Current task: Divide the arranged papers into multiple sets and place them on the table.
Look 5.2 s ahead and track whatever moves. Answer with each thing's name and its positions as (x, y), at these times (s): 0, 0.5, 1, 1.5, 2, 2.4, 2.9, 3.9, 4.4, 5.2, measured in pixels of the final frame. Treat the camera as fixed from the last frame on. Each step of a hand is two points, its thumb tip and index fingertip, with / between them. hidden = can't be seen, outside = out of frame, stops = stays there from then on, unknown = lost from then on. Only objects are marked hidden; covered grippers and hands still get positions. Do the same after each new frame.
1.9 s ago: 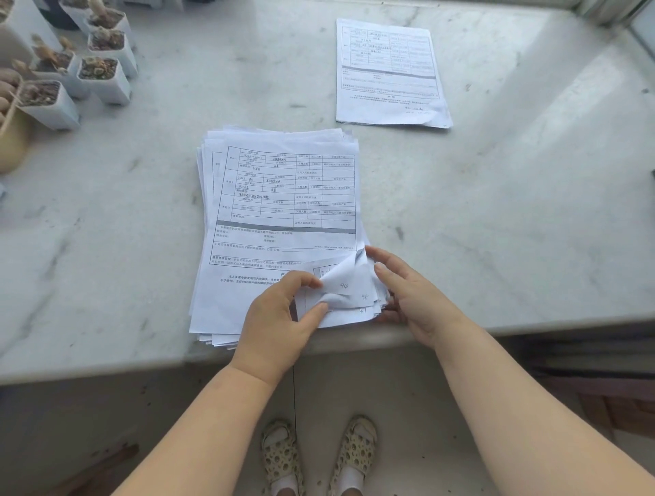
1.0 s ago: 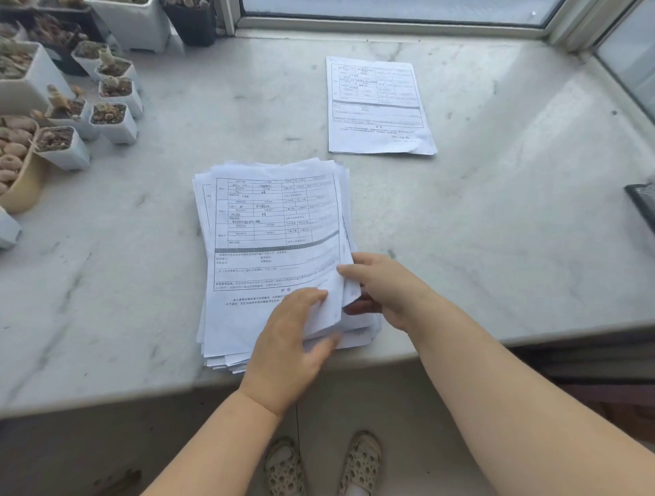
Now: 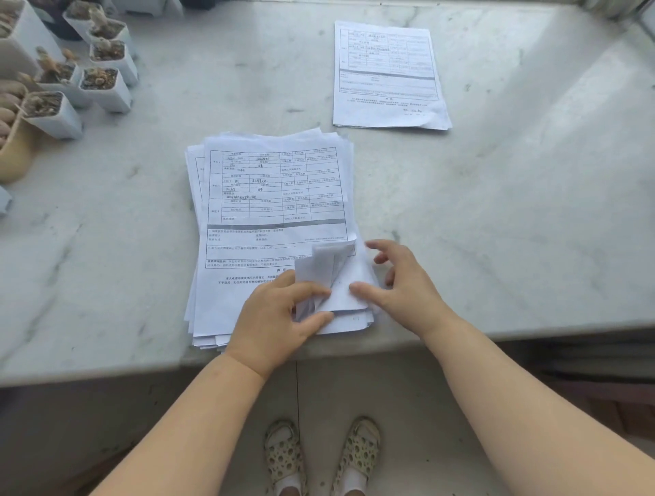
set of printed forms: (275, 230) (279, 229) (279, 227) (278, 228) (278, 228) (277, 228) (278, 228) (465, 210) (459, 229) (459, 229)
left hand: (334, 310)/(331, 295) (328, 301)/(320, 310) (306, 283)/(297, 247) (318, 287)/(319, 275) (299, 277)/(295, 275) (307, 284)/(301, 274) (322, 311)/(315, 282) (335, 316)/(326, 285) (345, 330)/(340, 300) (330, 311)/(304, 322)
right hand: (351, 285)/(361, 248) (355, 280)/(359, 292) (352, 284)/(364, 294) (355, 279)/(358, 292) (354, 277)/(355, 285) (344, 272)/(341, 262) (338, 273)/(347, 242) (538, 268)/(523, 247) (440, 277)/(434, 274) (361, 305)/(369, 305)

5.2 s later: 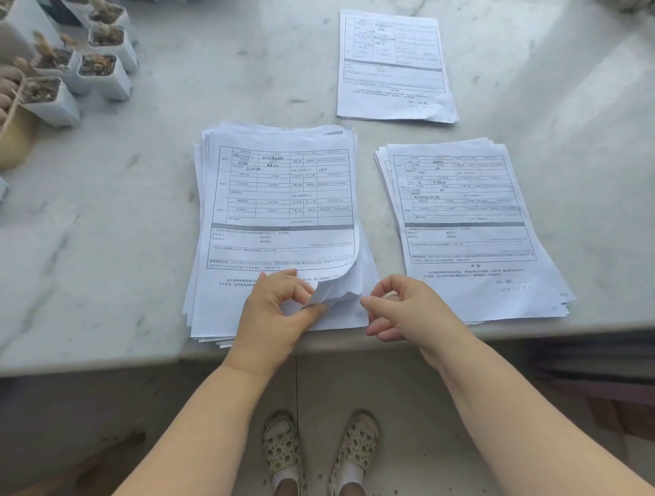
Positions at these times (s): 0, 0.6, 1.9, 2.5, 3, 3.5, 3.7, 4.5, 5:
set of printed forms: (279, 229) (280, 229) (276, 231) (272, 214) (289, 168) (348, 31) (344, 42) (338, 63) (338, 63)
left hand: (331, 306)/(304, 317) (307, 286)/(310, 266) (320, 301)/(304, 257) (279, 269)/(273, 257) (293, 285)/(289, 213) (341, 110)/(360, 101) (335, 106)/(351, 101) (320, 205)/(326, 192) (346, 329)/(341, 301)
right hand: (362, 301)/(370, 301) (355, 307)/(363, 298) (334, 261)/(344, 249) (371, 246)/(358, 264) (369, 256)/(346, 237) (410, 96)/(392, 87) (398, 87)/(382, 84) (372, 174)/(366, 169) (380, 287)/(382, 277)

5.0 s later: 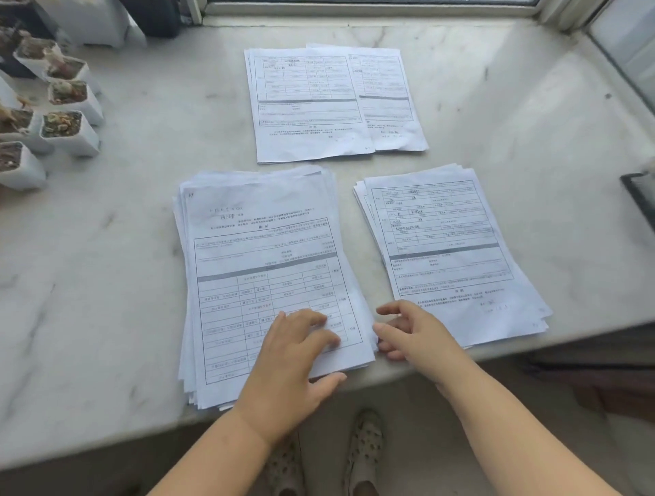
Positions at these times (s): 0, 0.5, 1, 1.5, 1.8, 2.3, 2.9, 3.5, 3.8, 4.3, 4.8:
set of printed forms: (271, 281) (268, 279) (352, 297) (320, 264) (240, 170) (236, 220) (269, 266) (267, 266) (267, 267) (266, 267) (273, 260)
left hand: (346, 376)/(338, 346) (321, 349)/(320, 357) (295, 351)/(301, 329) (292, 217)/(311, 191) (120, 146)/(128, 167) (158, 246)/(161, 237) (336, 362)/(323, 322) (308, 328)/(311, 310) (275, 327)/(279, 319) (302, 341)/(308, 321) (286, 333)/(284, 305)
right hand: (374, 326)/(374, 315) (378, 304)/(373, 312) (395, 321)/(384, 311) (377, 219)/(352, 219) (406, 170)/(438, 108) (326, 274)/(318, 272) (338, 301)/(335, 313) (346, 316)/(343, 324) (337, 309)/(361, 320) (333, 286)/(352, 311) (359, 302)/(342, 288)

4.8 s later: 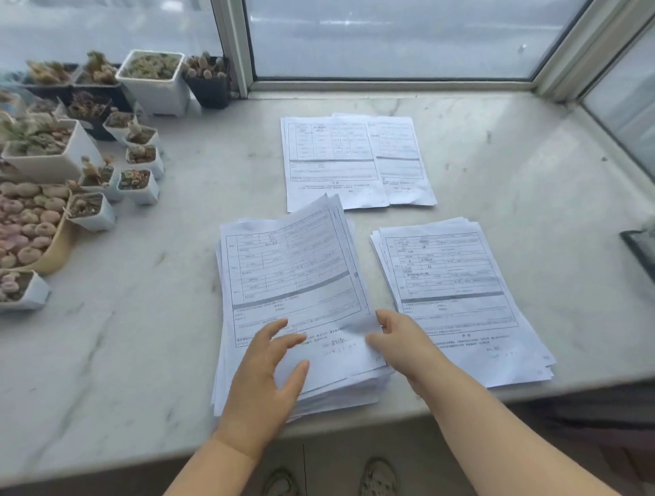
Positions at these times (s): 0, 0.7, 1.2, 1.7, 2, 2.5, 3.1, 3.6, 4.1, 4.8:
set of printed forms: (297, 299) (485, 139) (490, 156) (433, 159) (435, 160) (445, 159) stops
set of printed forms: hidden (255, 289) (255, 289) (255, 289) (255, 289) (255, 289) (255, 289) (255, 289) (286, 307) (286, 304)
set of printed forms with a creased corner: (398, 161) (398, 161) (400, 157) (364, 124) (400, 149) (399, 157) stops
left hand: (309, 364)/(308, 339) (403, 218)/(379, 171) (388, 201)/(376, 175) (358, 174)/(345, 166) (386, 195)/(384, 174) (387, 209)/(373, 191) (357, 406)/(347, 377) (340, 391)/(340, 365) (349, 394)/(337, 354) (321, 367)/(326, 345)
right hand: (373, 341)/(358, 327) (521, 196)/(520, 181) (539, 191)/(528, 184) (478, 184)/(467, 179) (471, 185)/(458, 179) (462, 224)/(459, 229) (382, 353)/(385, 352) (377, 385)/(383, 346) (359, 364)/(349, 321) (350, 354)/(351, 323)

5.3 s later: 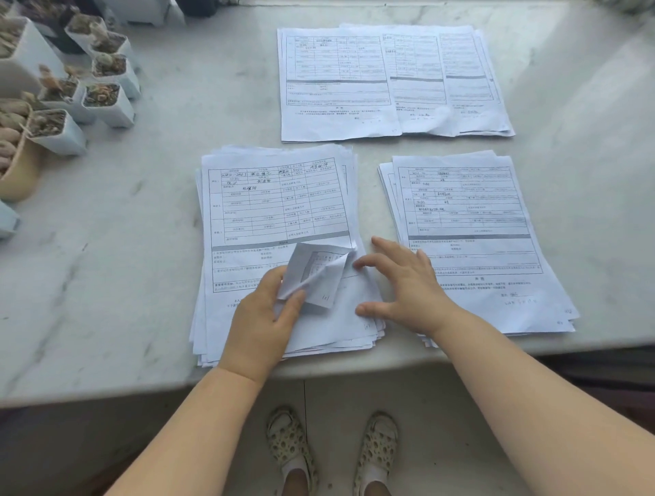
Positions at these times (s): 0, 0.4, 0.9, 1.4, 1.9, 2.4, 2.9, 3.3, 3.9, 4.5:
set of printed forms: (471, 237) (471, 237) (471, 237) (471, 237) (471, 237) (471, 237) (471, 237) (444, 242) (457, 243) (472, 240)
set of printed forms: (279, 245) (281, 247) (280, 245) (283, 245) (412, 181) (569, 187) (599, 228) (583, 231) (547, 246) (570, 244)
left hand: (303, 291)/(303, 270) (329, 333)/(314, 282) (304, 302)/(302, 310) (316, 311)/(326, 308) (378, 237)/(350, 197) (560, 357)/(497, 288) (519, 342)/(482, 297) (474, 306)/(462, 265) (532, 329)/(508, 294) (385, 313)/(360, 282)
right hand: (355, 309)/(352, 265) (352, 294)/(352, 266) (375, 244)/(379, 247) (360, 295)/(339, 283) (498, 255)/(484, 234) (652, 241)/(644, 235) outside outside (607, 289)/(592, 285) (441, 296)/(431, 293)

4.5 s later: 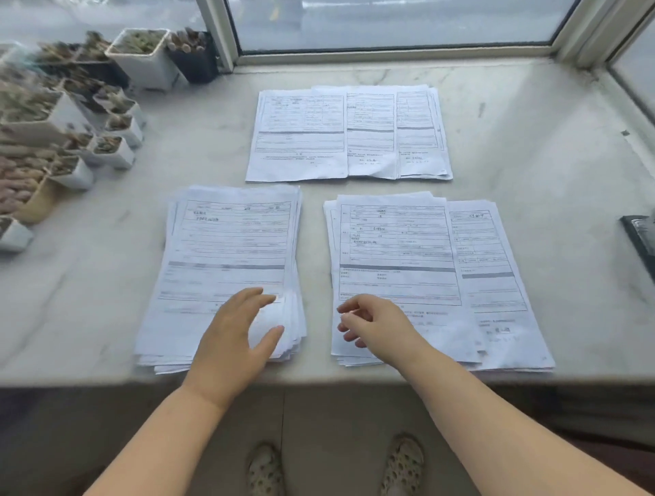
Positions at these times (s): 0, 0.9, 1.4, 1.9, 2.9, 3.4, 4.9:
set of printed forms: (225, 271) (235, 268) (232, 268) (233, 267) (230, 267) (229, 270) (258, 142)
left hand: (281, 327)/(275, 300) (243, 353)/(250, 322) (222, 320)/(237, 295) (238, 348)/(248, 322) (234, 347)/(246, 327) (206, 331)/(211, 323) (229, 214)/(232, 193)
right hand: (346, 317)/(337, 314) (270, 331)/(272, 297) (279, 335)/(274, 298) (270, 318)/(269, 301) (275, 328)/(271, 306) (266, 301)/(265, 307) (292, 148)/(297, 148)

